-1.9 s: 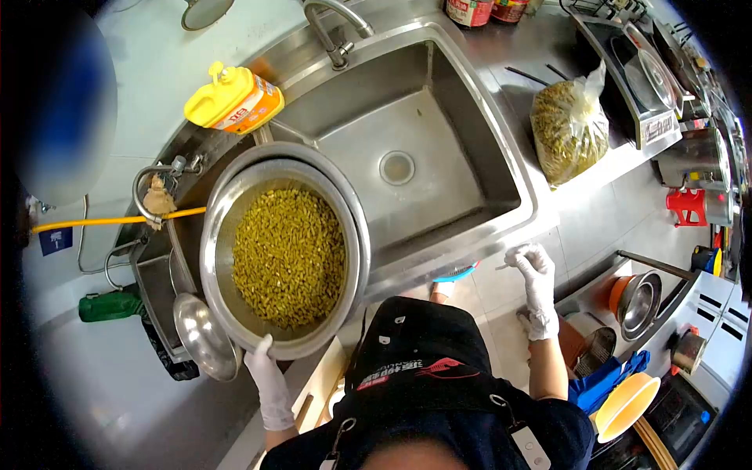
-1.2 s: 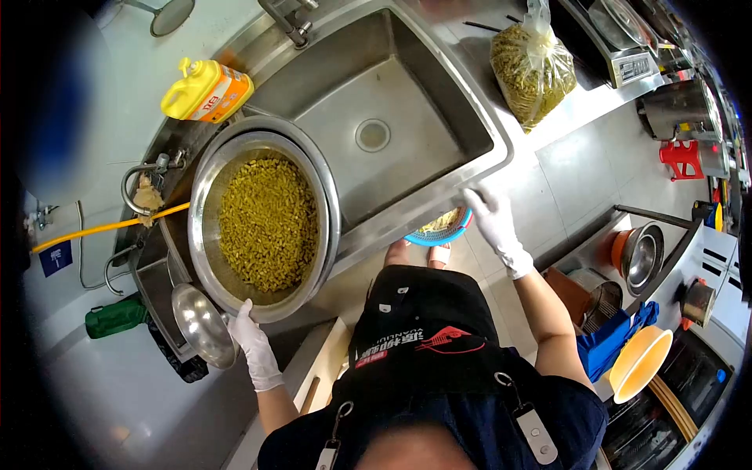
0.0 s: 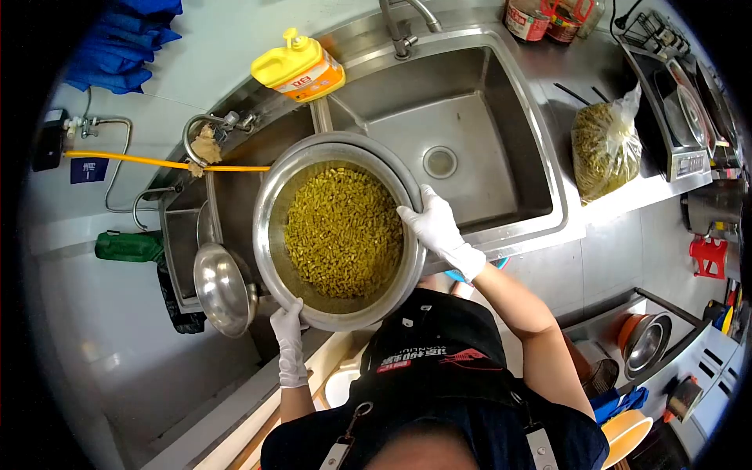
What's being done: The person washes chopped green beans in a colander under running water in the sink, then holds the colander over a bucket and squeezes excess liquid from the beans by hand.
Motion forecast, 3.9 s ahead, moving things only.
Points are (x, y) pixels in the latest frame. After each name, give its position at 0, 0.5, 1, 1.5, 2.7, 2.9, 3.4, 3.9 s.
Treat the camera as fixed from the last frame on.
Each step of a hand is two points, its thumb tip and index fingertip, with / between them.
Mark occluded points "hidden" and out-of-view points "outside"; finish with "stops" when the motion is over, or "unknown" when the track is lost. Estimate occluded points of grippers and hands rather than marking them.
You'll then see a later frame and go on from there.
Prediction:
steel colander of chopped green beans: (337, 236) (354, 245) (317, 269) (334, 262) (305, 256) (281, 239) (297, 241) (311, 238)
large steel basin: (342, 223) (348, 229) (316, 263) (334, 259) (427, 210) (475, 182) (504, 161) (515, 154)
left hand: (297, 298)/(300, 305) (300, 301)/(298, 321) (274, 321)/(261, 325) (275, 307)/(266, 313) (226, 302)/(225, 287) (206, 292)/(209, 275) (230, 281)/(235, 264) (240, 278)/(242, 266)
right hand: (402, 207)/(423, 186) (452, 244)/(455, 232) (430, 288)/(433, 276) (410, 275)/(432, 247) (506, 201)/(504, 195) (570, 174)/(565, 169) (554, 205)/(564, 203) (565, 229)/(575, 236)

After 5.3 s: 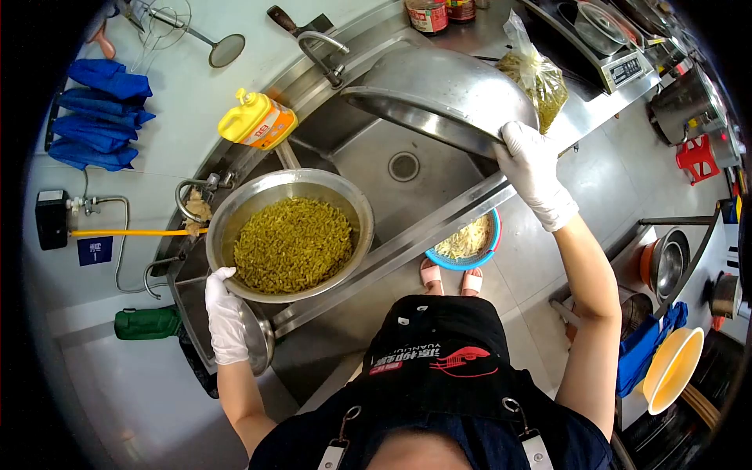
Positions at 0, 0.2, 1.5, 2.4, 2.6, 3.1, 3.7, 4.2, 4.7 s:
steel colander of chopped green beans: (290, 236) (290, 234) (290, 235) (285, 238) (286, 241) (286, 251) (299, 261) stops
large steel basin: (442, 103) (441, 103) (440, 105) (427, 108) (423, 111) (403, 123) (394, 132) (402, 129) (400, 128)
left hand: (230, 268)/(235, 260) (230, 266)/(235, 259) (231, 266)/(235, 260) (228, 272)/(231, 265) (228, 274)/(231, 265) (232, 293)/(235, 285) (242, 305)/(243, 298) stops
right hand: (499, 144)/(506, 141) (499, 145)/(504, 141) (499, 148)/(506, 143) (490, 148)/(497, 145) (490, 148)/(495, 149) (472, 157)/(480, 157) (464, 162)/(468, 157) (467, 155)/(476, 155) (466, 155)/(469, 150)

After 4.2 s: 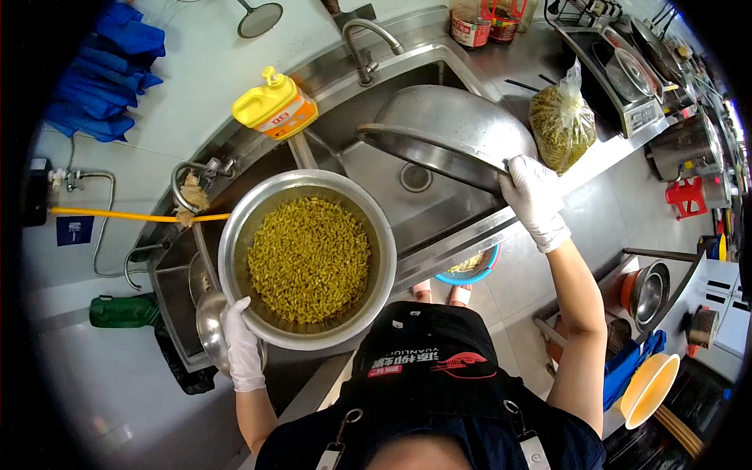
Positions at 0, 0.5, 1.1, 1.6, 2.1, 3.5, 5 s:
steel colander of chopped green beans: (307, 258) (306, 257) (308, 253) (314, 249) (313, 254) (314, 249) (309, 242)
large steel basin: (449, 139) (448, 137) (446, 132) (442, 122) (435, 130) (427, 135) (406, 171)
left hand: (245, 298)/(244, 292) (246, 296)/(244, 288) (247, 294)/(245, 286) (251, 285)/(249, 277) (249, 289)/(247, 279) (247, 281)/(246, 268) (246, 275)/(239, 264)
right hand: (505, 173)/(515, 175) (502, 173)/(507, 169) (510, 160)/(514, 156) (515, 142)/(524, 140) (506, 142)/(512, 139) (486, 137)/(492, 135) (443, 149)/(447, 146)

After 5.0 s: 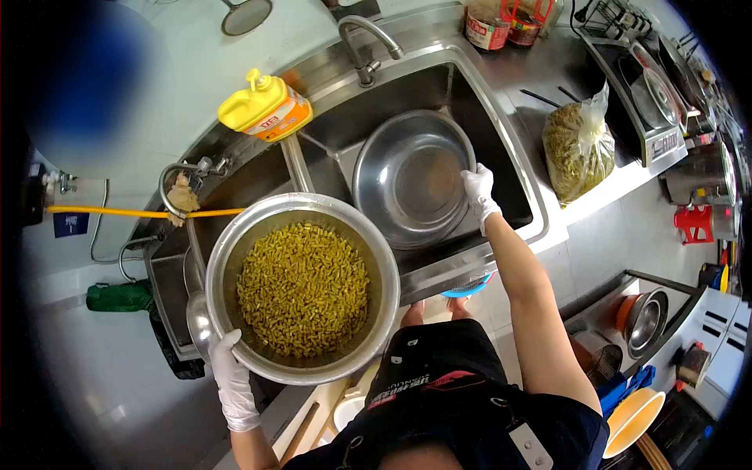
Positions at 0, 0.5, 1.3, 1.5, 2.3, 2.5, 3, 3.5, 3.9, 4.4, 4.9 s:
steel colander of chopped green beans: (302, 289) (322, 278) (339, 266) (341, 270) (335, 275) (344, 278) (352, 261) (333, 258) (313, 273) (312, 277) (322, 272)
blue plastic basket of pale shredded vegetables: (468, 286) (468, 286) (498, 264) (502, 260) (510, 268) (512, 273) (513, 284) (538, 322) (481, 235) (404, 165) (415, 184)
left hand: (235, 333)/(226, 314) (248, 321)/(246, 311) (305, 311)/(298, 308) (314, 311)/(307, 307) (305, 330)/(301, 322) (313, 333)/(308, 325) (302, 313)/(299, 310) (273, 301)/(271, 300) (259, 316)/(258, 315) (257, 321)/(257, 317) (261, 313)/(261, 309)
right hand: (461, 171)/(464, 166) (509, 191)/(510, 187) (522, 240)/(523, 239) (524, 250)/(522, 250) (524, 294)/(522, 290) (526, 299)/(525, 293) (530, 317)/(528, 317) (570, 379)/(570, 365) (569, 306)/(565, 283) (443, 204)/(444, 195) (444, 208)/(447, 208)

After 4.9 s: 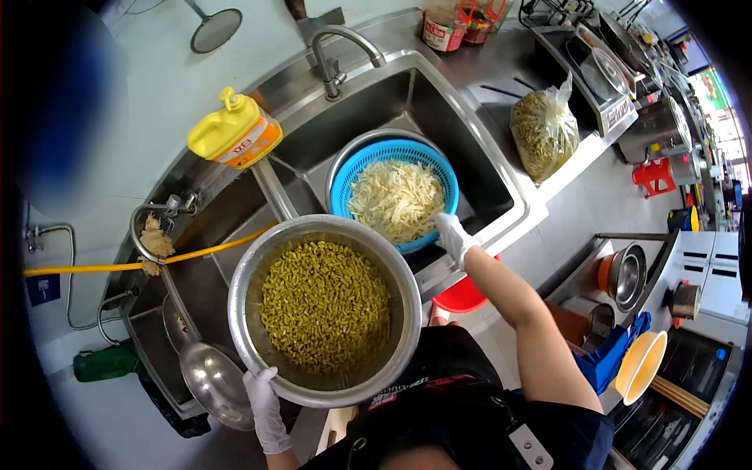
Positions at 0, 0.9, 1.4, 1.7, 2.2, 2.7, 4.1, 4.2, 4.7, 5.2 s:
steel colander of chopped green beans: (324, 310) (513, 319) (531, 300) (496, 284) (474, 259) (474, 269) stops
blue plastic basket of pale shredded vegetables: (394, 196) (435, 175) (435, 175) (435, 175) (435, 175) hidden hidden hidden hidden hidden
left hand: (271, 369)/(269, 365) (447, 399)/(445, 398) (504, 344)/(501, 334) (471, 304)/(470, 299) (444, 275)/(441, 273) (448, 273)/(441, 266) (451, 269)/(446, 268) (451, 268)/(446, 267) (453, 267)/(448, 269) (446, 271)/(440, 271)
right hand: (429, 215)/(431, 215) (558, 286)/(554, 282) (559, 285)/(557, 286) (525, 274)/(524, 273) (506, 261)/(517, 252) (493, 273)/(493, 268) (480, 262)/(482, 257) stops

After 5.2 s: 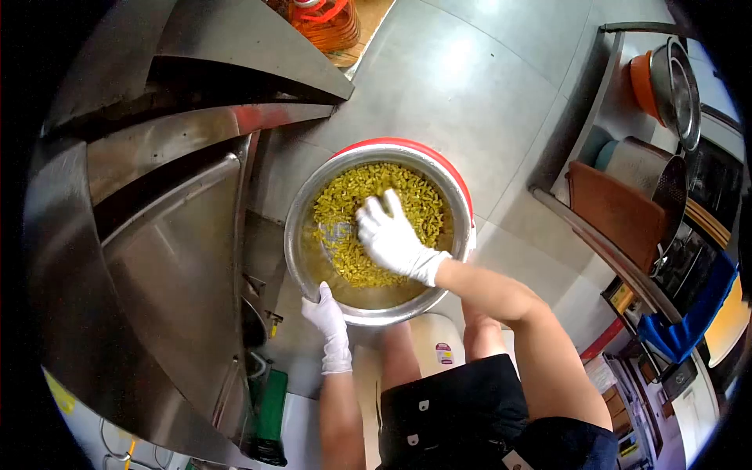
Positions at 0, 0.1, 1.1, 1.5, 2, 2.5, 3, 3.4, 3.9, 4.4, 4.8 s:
red plastic bucket: (401, 148) (401, 148) (401, 148) (411, 149) (423, 144) (424, 148) (421, 149) (418, 149) (418, 147) (420, 151) (417, 157)
left hand: (322, 283)/(315, 284) (321, 283)/(314, 285) (331, 276)/(322, 275) (338, 274)/(337, 275) (343, 301)/(333, 294) (342, 292)/(334, 289) (343, 291)/(327, 294) (347, 294)/(325, 292) (349, 292)/(330, 290) (348, 296)/(327, 293) (347, 303)/(327, 299)
right hand: (368, 244)/(367, 231) (347, 258)/(344, 250) (381, 218)/(378, 203) (385, 218)/(381, 204) (387, 226)/(386, 213) (384, 224)/(384, 212) (385, 221)/(386, 209) (384, 222)/(384, 210) (385, 219)/(384, 208) (385, 222)/(386, 210) (380, 231)/(379, 218)

